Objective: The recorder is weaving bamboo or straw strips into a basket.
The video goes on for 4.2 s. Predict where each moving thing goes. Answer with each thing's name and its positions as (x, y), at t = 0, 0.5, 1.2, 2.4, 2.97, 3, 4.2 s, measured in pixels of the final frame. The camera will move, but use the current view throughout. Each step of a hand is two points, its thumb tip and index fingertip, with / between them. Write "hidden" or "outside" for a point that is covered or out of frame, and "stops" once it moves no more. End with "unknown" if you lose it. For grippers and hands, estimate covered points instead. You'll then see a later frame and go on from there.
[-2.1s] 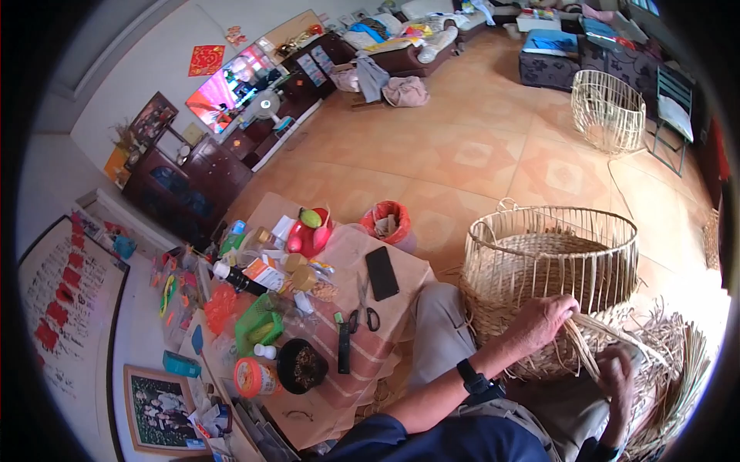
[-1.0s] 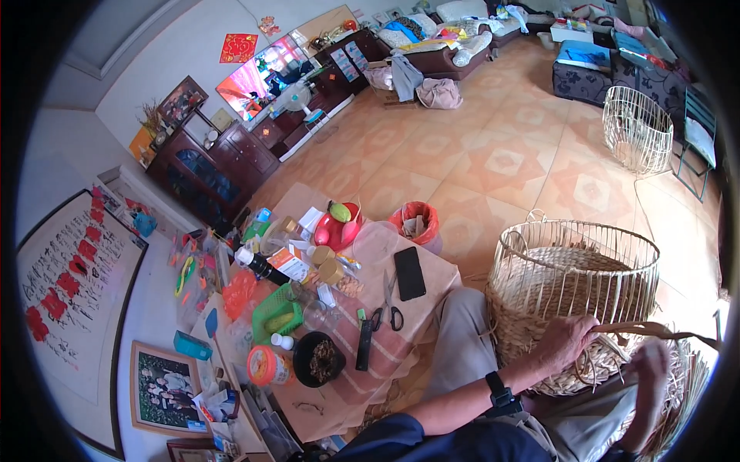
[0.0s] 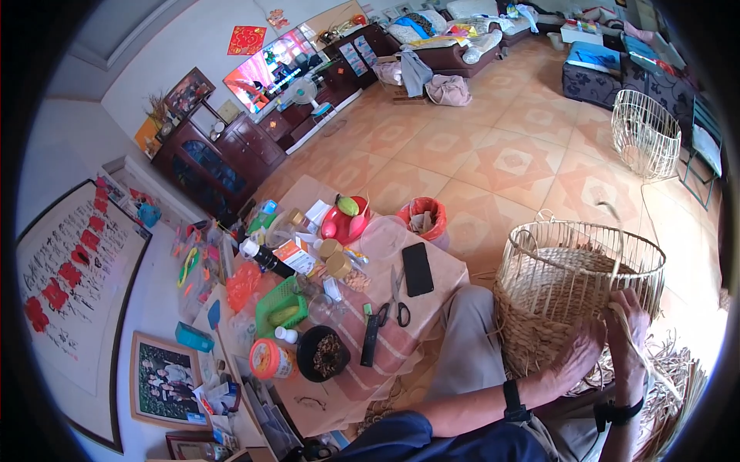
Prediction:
bunch of straw weaving strands: (624, 323) (610, 322) (609, 319) (578, 336) (575, 348) (575, 348) (577, 359)
left hand: (588, 344)/(590, 322) (591, 353)/(599, 327) (600, 342)/(599, 335) (553, 355)/(560, 341) (557, 339)/(571, 325) stops
right hand: (611, 307)/(612, 304) (609, 316)/(623, 294) (614, 326)/(619, 323) (578, 354)/(585, 366) (581, 374)/(577, 378) (580, 375)/(577, 380) (555, 391)/(568, 374)

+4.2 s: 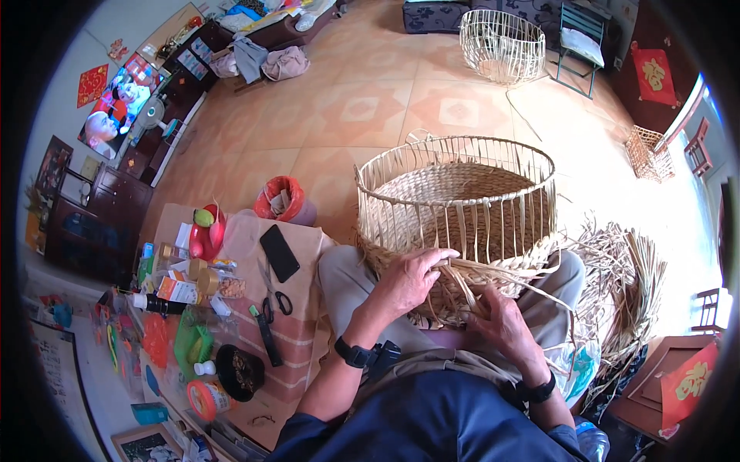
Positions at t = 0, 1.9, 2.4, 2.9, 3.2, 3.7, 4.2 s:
bunch of straw weaving strands: (474, 281) (438, 250) (483, 256) (494, 260) (499, 279) (494, 277) (495, 270)
left hand: (438, 272)/(452, 254) (467, 282)/(463, 252) (464, 289)/(465, 253) (459, 272)/(466, 250) (467, 272)/(478, 259) (456, 263)/(462, 257) (454, 266)/(461, 256)
right hand: (466, 320)/(474, 298) (463, 244)/(462, 230) (528, 267)/(527, 260) (543, 250)/(540, 258) (520, 302)/(520, 311) (498, 313)/(506, 290) (499, 277)/(495, 294)

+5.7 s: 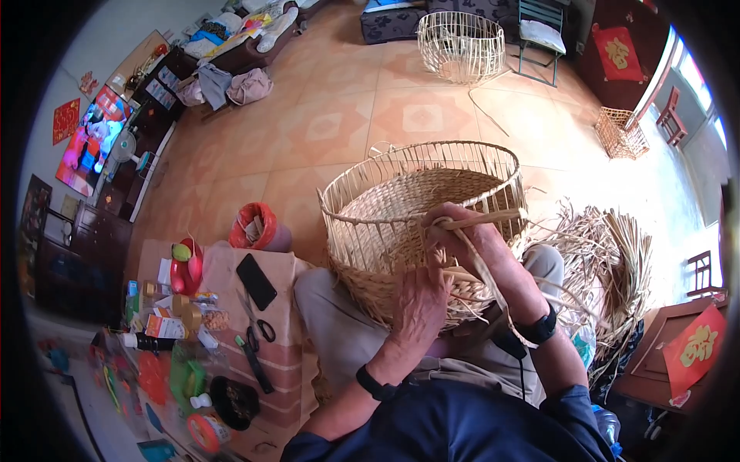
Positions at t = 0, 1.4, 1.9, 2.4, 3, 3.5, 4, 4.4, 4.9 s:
half-woven straw basket: (421, 231) (422, 231) (432, 236) (450, 229) (455, 222) (456, 220) (455, 223) (456, 224) (446, 225)
bunch of straw weaving strands: (468, 237) (462, 280) (473, 277) (484, 301) (467, 310) (467, 306) (473, 305) (483, 301) (475, 295)
single straw strip: hidden hidden hidden hidden hidden hidden (546, 301) (611, 310) (507, 253)
left hand: (447, 278)/(432, 251) (412, 297)/(433, 270) (424, 279)/(433, 264) (401, 270)/(406, 260) (394, 271)/(394, 264) (397, 274)/(398, 267) (400, 274)/(402, 267) (402, 275)/(415, 265) (431, 265)/(433, 254)
right hand: (434, 234)/(432, 227) (500, 272)/(504, 260) (526, 238)/(518, 245) (577, 308)/(571, 313) (522, 325)/(532, 313) (522, 307)/(522, 306) (542, 300)/(543, 303) (624, 301)/(618, 300) (509, 276)/(515, 272)

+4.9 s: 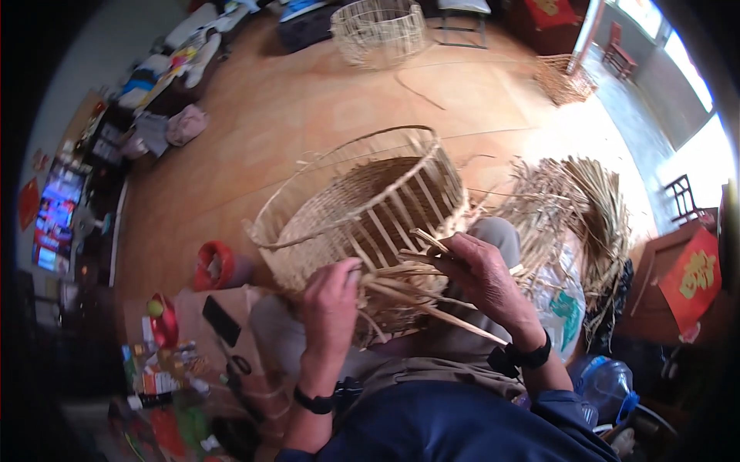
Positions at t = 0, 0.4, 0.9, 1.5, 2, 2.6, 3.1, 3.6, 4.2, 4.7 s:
half-woven straw basket: (361, 229) (337, 239) (340, 240) (343, 237) (340, 238) (342, 240) (348, 240) (345, 243) (350, 238) (341, 240)
bunch of straw weaving strands: (410, 293) (394, 283) (406, 273) (416, 284) (428, 287) (426, 270) (422, 282) (414, 256) (436, 237) (400, 201)
single straw strip: (432, 243) (394, 243) (400, 245) (408, 259) (415, 260) hidden hidden hidden hidden hidden
left hand: (356, 273)/(354, 262) (366, 273)/(364, 262) (378, 268)/(373, 253) (381, 276)/(379, 271) (380, 264)/(372, 266) (383, 263)/(384, 255) (389, 266)/(390, 260) (380, 287)/(380, 270) (388, 275)/(387, 257) (398, 271)/(379, 239)
right hand: (441, 266)/(447, 261) (404, 264)/(415, 257) (408, 257)/(422, 253) (427, 266)/(440, 264) (447, 253)/(460, 253) (439, 290)/(443, 277) (438, 309)/(442, 307) (443, 237)/(422, 252) (407, 245)/(407, 231) (383, 230)/(383, 220)

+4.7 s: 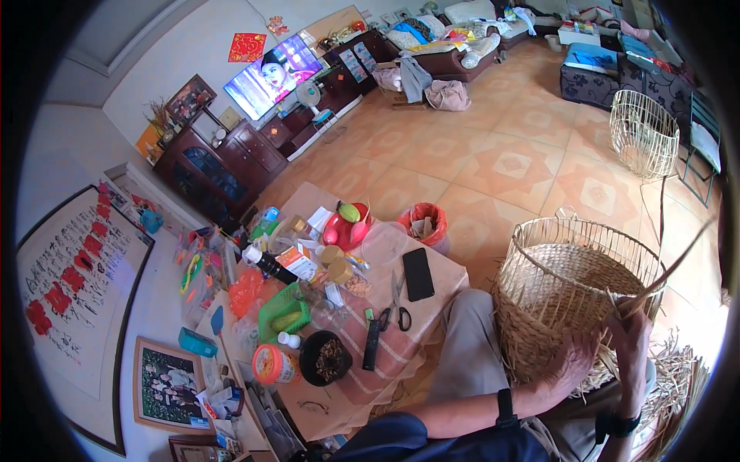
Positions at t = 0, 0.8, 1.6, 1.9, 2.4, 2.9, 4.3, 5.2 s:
bunch of straw weaving strands: (630, 306) (579, 318) (602, 347) (600, 348) (606, 367) (610, 379) (594, 350) (589, 344)
left hand: (585, 353)/(596, 321) (589, 352)/(589, 341) (585, 364)/(590, 344) (583, 362)/(590, 339) (598, 345)/(590, 343) (602, 354)/(591, 353) (583, 321)/(569, 325) (571, 316)/(580, 308)
right hand: (611, 318)/(615, 311) (601, 327)/(604, 320) (634, 359)/(639, 351) (615, 355)/(621, 353) (638, 387)/(644, 372) (666, 382)/(673, 366) (638, 314)/(638, 324) (608, 332)/(618, 326)

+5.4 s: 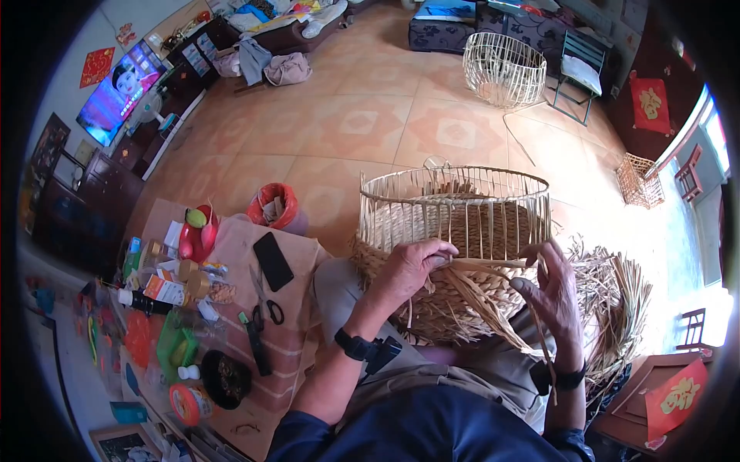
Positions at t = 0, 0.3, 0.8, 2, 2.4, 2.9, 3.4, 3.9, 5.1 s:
bunch of straw weaving strands: (480, 284) (474, 273) (473, 277) (478, 287) (479, 289) (483, 289) (482, 281) (470, 284) (508, 239)
left hand: (449, 258)/(456, 250) (449, 259)/(444, 250) (453, 257)/(454, 249) (451, 267)/(451, 261) (454, 260)/(458, 243) (458, 263)/(466, 255) (451, 265)/(457, 255) (449, 267)/(453, 258) (466, 278)/(464, 250)
right hand: (506, 279)/(521, 259) (466, 303)/(478, 276) (487, 258)/(489, 249) (479, 264)/(489, 258) (492, 270)/(493, 264) (531, 277)/(528, 266) (477, 309)/(482, 293) (446, 336)/(453, 333) (501, 225)/(499, 230)

